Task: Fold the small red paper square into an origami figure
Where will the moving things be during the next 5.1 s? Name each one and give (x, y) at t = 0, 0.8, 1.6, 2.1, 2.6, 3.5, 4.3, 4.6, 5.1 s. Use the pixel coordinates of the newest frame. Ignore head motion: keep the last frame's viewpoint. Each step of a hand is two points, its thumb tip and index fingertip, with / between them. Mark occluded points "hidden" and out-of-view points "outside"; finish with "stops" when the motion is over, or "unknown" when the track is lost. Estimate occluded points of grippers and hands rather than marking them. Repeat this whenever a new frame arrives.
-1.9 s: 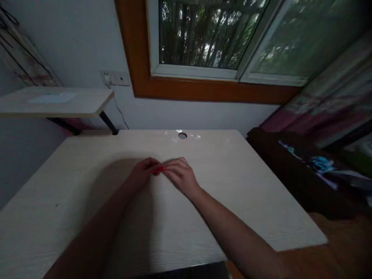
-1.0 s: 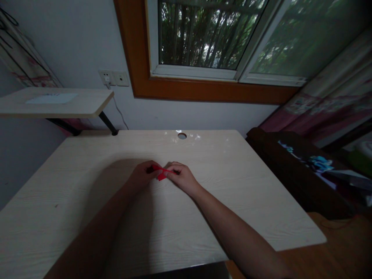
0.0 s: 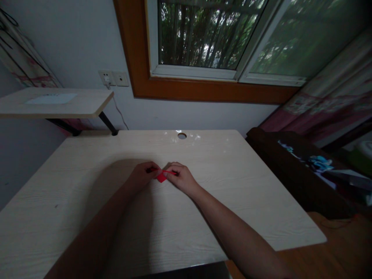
small red paper square: (162, 176) (162, 176) (162, 171) (163, 173) (168, 166) (163, 174) stops
left hand: (160, 172)/(159, 173) (160, 173)/(160, 174) (159, 167)/(158, 170) (159, 171)/(159, 172) (149, 161)/(149, 164) (160, 172)/(161, 174) (159, 170)/(159, 172) (159, 171)/(159, 173) (156, 169)/(156, 172)
right hand: (164, 173)/(164, 176) (167, 172)/(164, 174) (167, 169)/(166, 167) (168, 169)/(166, 170) (176, 163)/(174, 164) (166, 172)/(164, 173) (168, 170)/(165, 171) (168, 170)/(165, 172) (171, 168)/(168, 171)

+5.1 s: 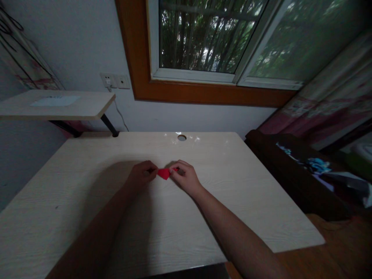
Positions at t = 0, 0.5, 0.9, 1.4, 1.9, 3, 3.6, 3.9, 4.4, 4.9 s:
small red paper square: (164, 173) (169, 167) (166, 172) (163, 173) (162, 167) (166, 171) (166, 169) (164, 173) (163, 171) (163, 169)
left hand: (156, 171)/(156, 173) (150, 163)/(151, 164) (159, 171)/(160, 172) (160, 173)/(160, 174) (154, 168)/(154, 170) (156, 170)/(156, 172) (157, 168)/(159, 166) (160, 173)/(160, 174) (157, 171)/(159, 173) (156, 169)/(156, 172)
right hand: (172, 170)/(169, 172) (177, 165)/(175, 167) (172, 170)/(170, 171) (167, 172)/(165, 174) (184, 161)/(181, 162) (174, 167)/(172, 169) (175, 166)/(173, 168) (168, 172)/(166, 170) (172, 168)/(170, 169) (172, 168)/(170, 166)

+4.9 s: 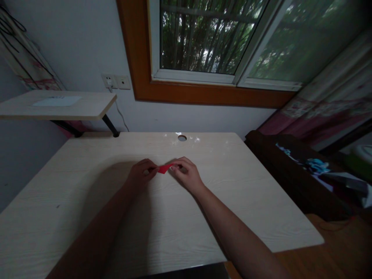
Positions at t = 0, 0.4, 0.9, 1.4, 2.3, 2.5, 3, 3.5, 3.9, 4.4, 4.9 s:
left hand: (156, 169)/(156, 172) (157, 168)/(156, 171) (152, 163)/(153, 164) (155, 166)/(154, 168) (158, 167)/(159, 171) (158, 166)/(160, 164) (161, 167)/(163, 161) (161, 172)/(161, 159) (161, 172)/(160, 166) (159, 168)/(158, 164) (159, 170)/(159, 168)
right hand: (173, 168)/(170, 165) (175, 165)/(173, 166) (177, 162)/(176, 165) (173, 165)/(173, 161) (173, 167)/(175, 156) (173, 168)/(175, 158) (171, 171)/(171, 161) (172, 169)/(173, 159) (172, 168)/(174, 159) (170, 170)/(170, 161) (166, 173)/(165, 163)

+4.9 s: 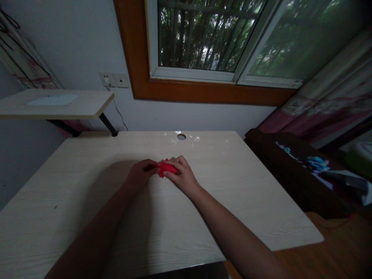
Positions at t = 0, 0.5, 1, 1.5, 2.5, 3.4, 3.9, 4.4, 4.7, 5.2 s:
left hand: (158, 170)/(158, 167) (158, 169)/(158, 167) (160, 170)/(160, 169) (160, 171)/(160, 171) (156, 167)/(155, 169) (155, 165)/(154, 167) (149, 160)/(150, 159) (157, 169)/(161, 162) (158, 171)/(163, 165) (153, 169)/(156, 168)
right hand: (165, 173)/(164, 162) (164, 173)/(162, 166) (166, 171)/(163, 169) (165, 172)/(163, 171) (174, 165)/(172, 161) (174, 163)/(172, 164) (179, 160)/(177, 162) (175, 163)/(174, 166) (173, 165)/(171, 167) (169, 167)/(166, 166)

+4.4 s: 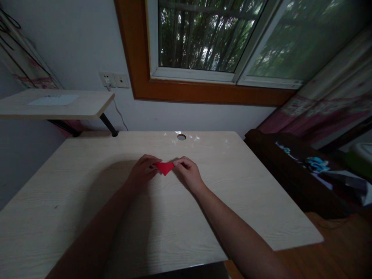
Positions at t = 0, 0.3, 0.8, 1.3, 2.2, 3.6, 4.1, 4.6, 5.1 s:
small red paper square: (164, 167) (163, 170) (160, 169) (162, 172) (166, 169) (165, 172) (166, 171) (168, 175) (168, 175)
left hand: (157, 169)/(161, 162) (158, 171)/(163, 166) (154, 169)/(157, 169) (159, 169)/(155, 175) (158, 169)/(154, 176) (158, 171)/(162, 165) (157, 168)/(158, 158) (153, 164)/(154, 155) (150, 168)/(159, 165)
right hand: (175, 163)/(174, 166) (173, 165)/(172, 167) (170, 167)/(167, 166) (170, 167)/(168, 171) (174, 164)/(173, 164) (172, 166)/(174, 157) (172, 165)/(174, 158) (178, 160)/(177, 158) (186, 157)/(184, 158)

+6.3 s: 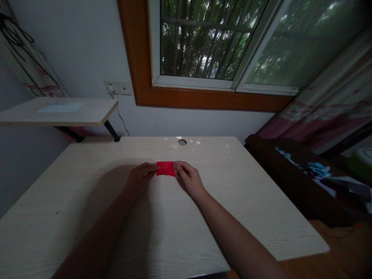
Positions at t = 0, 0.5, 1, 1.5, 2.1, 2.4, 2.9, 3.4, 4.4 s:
small red paper square: (166, 168) (166, 171) (165, 170) (165, 171) (164, 173) stops
left hand: (154, 171)/(160, 169) (155, 173)/(161, 170) (159, 176)/(162, 173) (161, 177)/(161, 175) (161, 177)/(160, 177) (162, 177)/(158, 172) (162, 177)/(163, 172) stops
right hand: (179, 168)/(174, 164) (174, 174)/(169, 171) (172, 175)/(169, 173) (170, 176)/(168, 175) (171, 173)/(171, 176) (169, 175)/(171, 176) (169, 175)/(172, 170) (169, 174)/(172, 167) (171, 173)/(174, 166)

